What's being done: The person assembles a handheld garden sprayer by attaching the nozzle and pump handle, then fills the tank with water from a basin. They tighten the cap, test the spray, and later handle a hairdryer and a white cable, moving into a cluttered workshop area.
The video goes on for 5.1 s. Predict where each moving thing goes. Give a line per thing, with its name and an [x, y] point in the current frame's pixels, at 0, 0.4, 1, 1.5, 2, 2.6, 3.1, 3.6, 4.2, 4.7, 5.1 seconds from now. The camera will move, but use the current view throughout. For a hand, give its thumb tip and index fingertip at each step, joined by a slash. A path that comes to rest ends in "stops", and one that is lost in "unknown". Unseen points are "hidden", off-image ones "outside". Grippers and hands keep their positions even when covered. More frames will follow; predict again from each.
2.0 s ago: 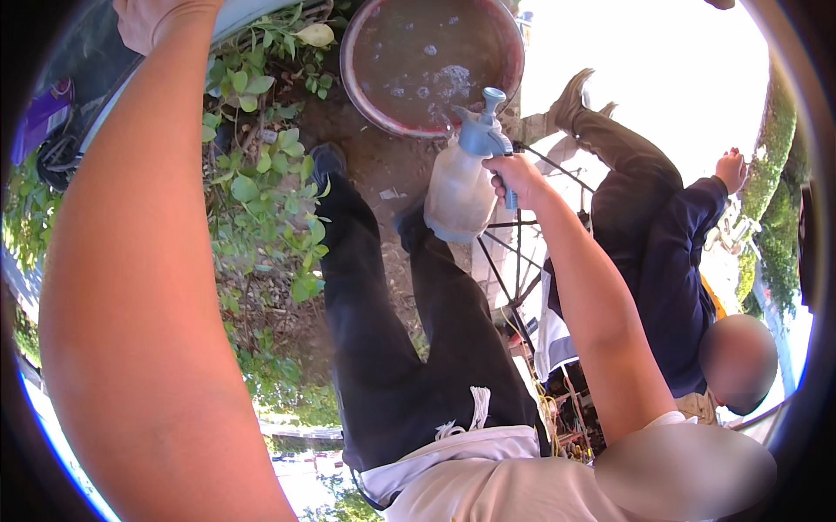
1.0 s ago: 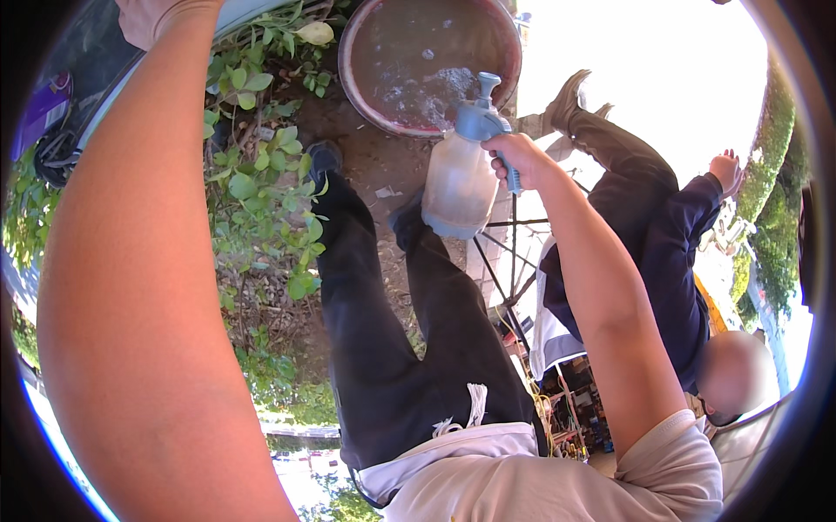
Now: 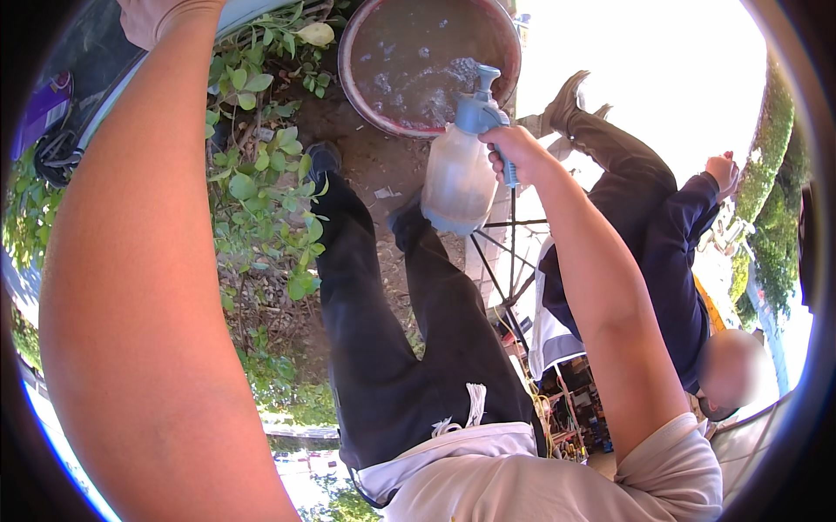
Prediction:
translucent pump sprayer with blue-grey top: [464, 162] [468, 161] [465, 161] [469, 163] [472, 159] [469, 156] [470, 135] [469, 168] [505, 281] [541, 451] [529, 449]
small grey nozzle cap: hidden hidden hidden hidden hidden hidden outside outside [329, 12] [579, 503] [559, 479]
right hand: [481, 138]/[492, 146] [476, 136]/[487, 145] [476, 133]/[485, 142] [477, 130]/[486, 138] [472, 116]/[484, 123] [468, 111]/[479, 118] [489, 111]/[496, 124] [499, 153]/[500, 173] [490, 332]/[500, 317] [522, 463]/[531, 453] [513, 452]/[518, 445]

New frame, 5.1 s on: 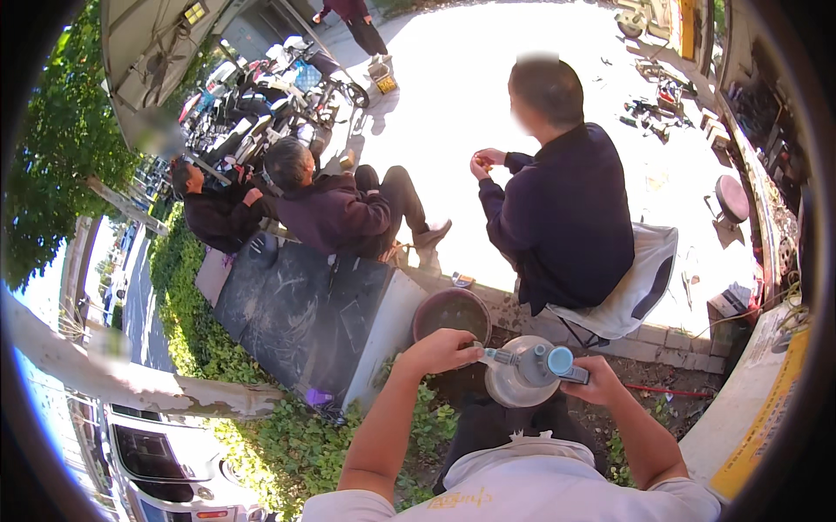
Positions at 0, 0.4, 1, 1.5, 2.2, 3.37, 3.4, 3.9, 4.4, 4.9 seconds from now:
translucent pump sprayer with blue-grey top: [525, 371] [586, 360] [672, 383] [723, 385] [730, 305] [720, 315] stops
small grey nozzle cap: [489, 354] [567, 329] [660, 344] [710, 350] [746, 295] [711, 309] [711, 309] [711, 309] hidden hidden
white power strip with yellow cord: hidden hidden [638, 221] [638, 221] [638, 221] [638, 221] [638, 221] [638, 221] [638, 221] [627, 234]
left hand: [479, 353]/[474, 344] [571, 345]/[582, 328] [654, 356]/[667, 343] [705, 355]/[714, 347] [684, 318]/[676, 314] [691, 316]/[682, 304] [694, 310]/[685, 297] [699, 271]/[688, 276] [647, 237]/[641, 245] [619, 238]/[616, 249]
right hand: [562, 388]/[568, 381] [617, 385]/[619, 381] [668, 426]/[678, 419] [710, 424]/[723, 414] [730, 324]/[730, 331] [703, 320]/[701, 327] [700, 318]/[698, 326] [722, 280]/[721, 283] [732, 277]/[735, 285] [741, 265]/[742, 269]

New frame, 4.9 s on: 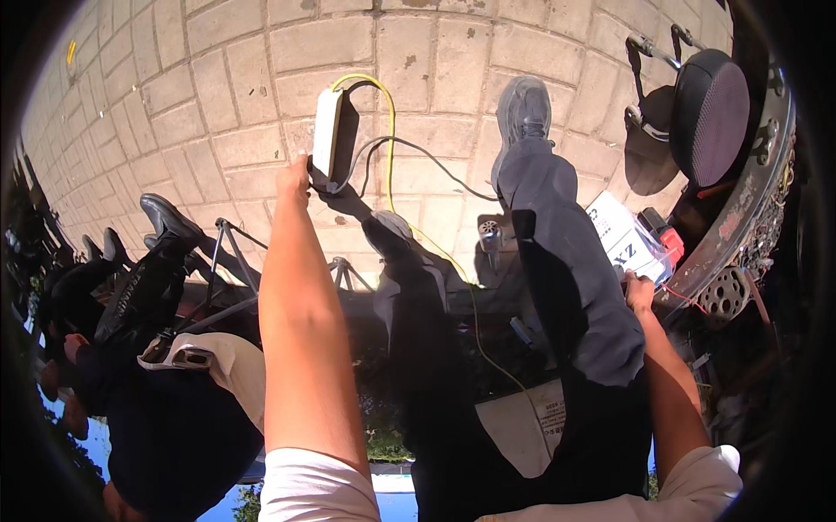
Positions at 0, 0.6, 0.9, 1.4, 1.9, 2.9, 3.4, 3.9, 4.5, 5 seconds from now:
white power strip with yellow cord: [327, 130] [410, 173] [460, 204] [470, 210] [463, 210] [410, 225] stops
metal heat gun with black cord: [491, 238] [491, 238] [491, 238] [491, 238] [491, 238] [491, 238] [491, 238] [497, 233] [495, 440] hidden
long thin white cable-like rod: hidden [480, 116] [664, 288] [620, 291] [617, 294] [578, 198] [528, 265] [606, 193] [574, 429] hidden
left hand: [305, 150]/[307, 172] [398, 223]/[383, 232] [440, 276]/[421, 277] [462, 276]/[443, 284] [453, 274]/[437, 279] [471, 348]/[449, 348] [454, 320]/[450, 319] [451, 430]/[441, 416] [418, 411]/[406, 405] [370, 486]/[363, 473]
right hand: [630, 265]/[627, 279] [429, 160]/[465, 153] [431, 241]/[434, 220] [451, 268]/[458, 234] [448, 264]/[457, 239] [456, 295]/[471, 275] [511, 237]/[512, 250] [520, 228]/[518, 222] [525, 502]/[537, 465] unknown

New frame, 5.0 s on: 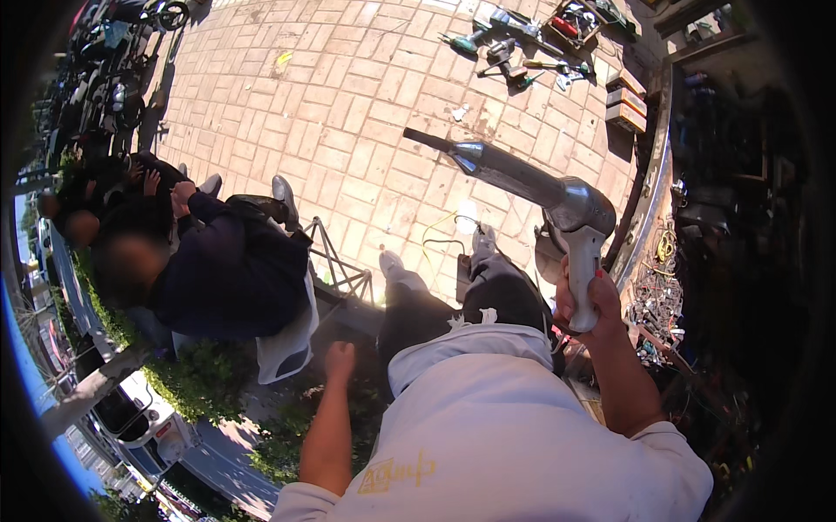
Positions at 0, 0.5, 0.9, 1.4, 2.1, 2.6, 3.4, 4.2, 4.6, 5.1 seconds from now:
metal heat gun with black cord: [549, 196] [624, 178] [468, 161] hidden hidden [704, 4] [380, 56] [178, 381] hidden [229, 160]
long thin white cable-like rod: [539, 281] [593, 282] [645, 283] [716, 282] [719, 192] [651, 213] [452, 29] hidden hidden outside
left hand: [350, 345]/[345, 346] [378, 311]/[373, 310] [409, 350]/[407, 351] [398, 366]/[401, 365] [375, 324]/[377, 326] [334, 215]/[338, 212] [439, 69]/[430, 72] outside/[64, 351] unknown
right hand: [600, 278]/[562, 262] [641, 285]/[616, 257] [554, 274]/[524, 261] unknown

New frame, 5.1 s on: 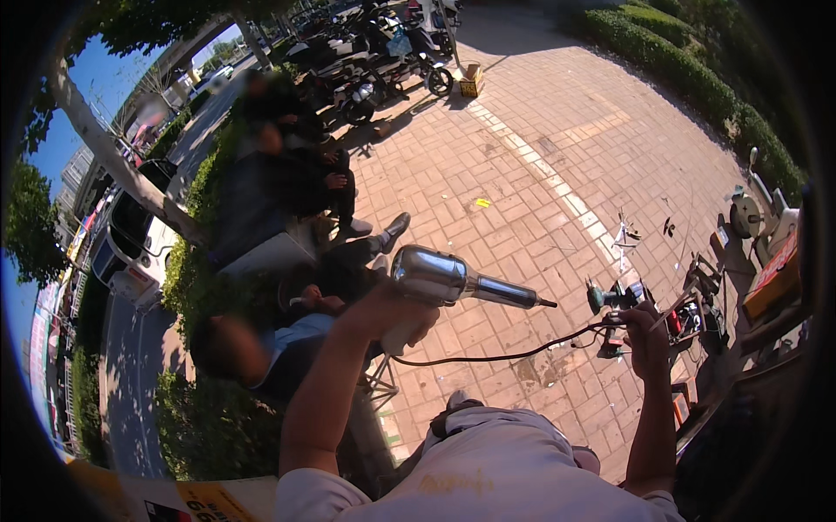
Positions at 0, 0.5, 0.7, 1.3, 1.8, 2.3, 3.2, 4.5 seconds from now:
metal heat gun with black cord: [447, 281] [486, 280] [491, 280] [417, 255] [386, 270] [495, 241] [696, 474] hidden
long thin white cable-like rod: [679, 307] [620, 244] [621, 245] [600, 287] [606, 299] [581, 470] outside outside
left hand: [433, 312]/[435, 303] [456, 315]/[497, 307] [461, 314]/[500, 307] [429, 276]/[439, 261] [391, 288]/[406, 289] [487, 267]/[501, 272] [692, 457]/[706, 455] unknown
right hand: [627, 325]/[622, 318] [566, 290]/[550, 293] [572, 286]/[555, 286] [595, 305]/[585, 299] [599, 341]/[592, 345] [627, 449]/[622, 449] outside [558, 510]/[554, 507]

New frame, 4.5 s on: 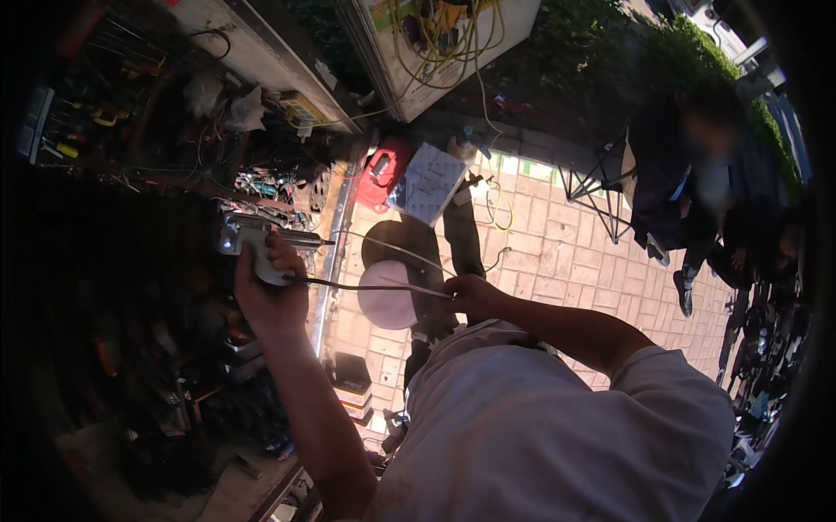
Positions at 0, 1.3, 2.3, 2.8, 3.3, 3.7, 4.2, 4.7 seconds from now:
metal heat gun with black cord: [255, 238] [517, 186] [535, 146] [534, 146] [534, 126] [517, 112] [514, 119] hidden
long thin white cable-like rod: [405, 254] [558, 194] [550, 163] [576, 111] [545, 99] [524, 133] [499, 251] [471, 207]
left hand: [243, 243]/[263, 230] [561, 225]/[563, 231] [525, 200]/[522, 199] [529, 183]/[526, 183] [520, 177]/[520, 176] [499, 207]/[498, 209] [475, 230]/[463, 216] [422, 243]/[432, 240]
right hand: [439, 311]/[439, 305] [549, 166]/[556, 177] [555, 180]/[554, 181] [574, 132]/[573, 136] [560, 106]/[558, 112] [515, 152]/[518, 151] [540, 217]/[531, 222] [438, 254]/[438, 268]

